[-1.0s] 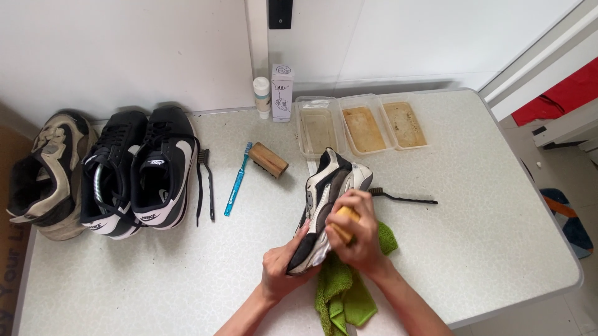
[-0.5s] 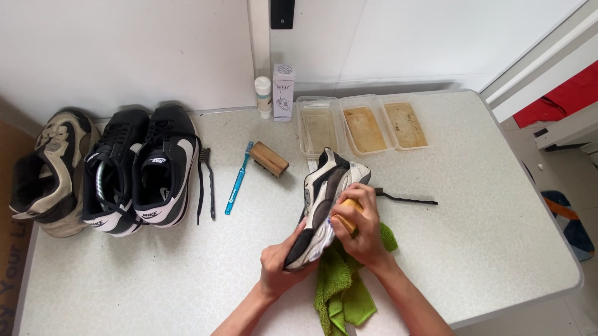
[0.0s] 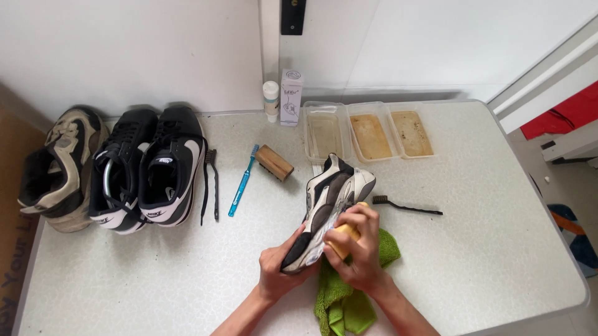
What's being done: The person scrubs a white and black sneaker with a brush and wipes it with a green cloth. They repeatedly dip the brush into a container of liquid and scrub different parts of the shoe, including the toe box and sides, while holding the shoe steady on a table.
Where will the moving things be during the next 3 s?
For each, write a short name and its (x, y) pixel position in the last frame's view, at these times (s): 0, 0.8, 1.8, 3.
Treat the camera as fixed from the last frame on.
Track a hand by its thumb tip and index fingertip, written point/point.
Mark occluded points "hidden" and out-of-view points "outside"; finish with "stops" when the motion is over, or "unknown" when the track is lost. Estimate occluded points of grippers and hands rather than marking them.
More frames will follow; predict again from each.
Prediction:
yellow wooden scrub brush: (347, 233) (347, 215) (313, 257) (314, 260)
left hand: (317, 257)/(300, 228) (317, 253)/(298, 226) (306, 250)/(301, 228) (300, 249)/(298, 227)
right hand: (325, 245)/(326, 237) (333, 217)/(332, 212) (287, 273)/(292, 267) (291, 282)/(291, 271)

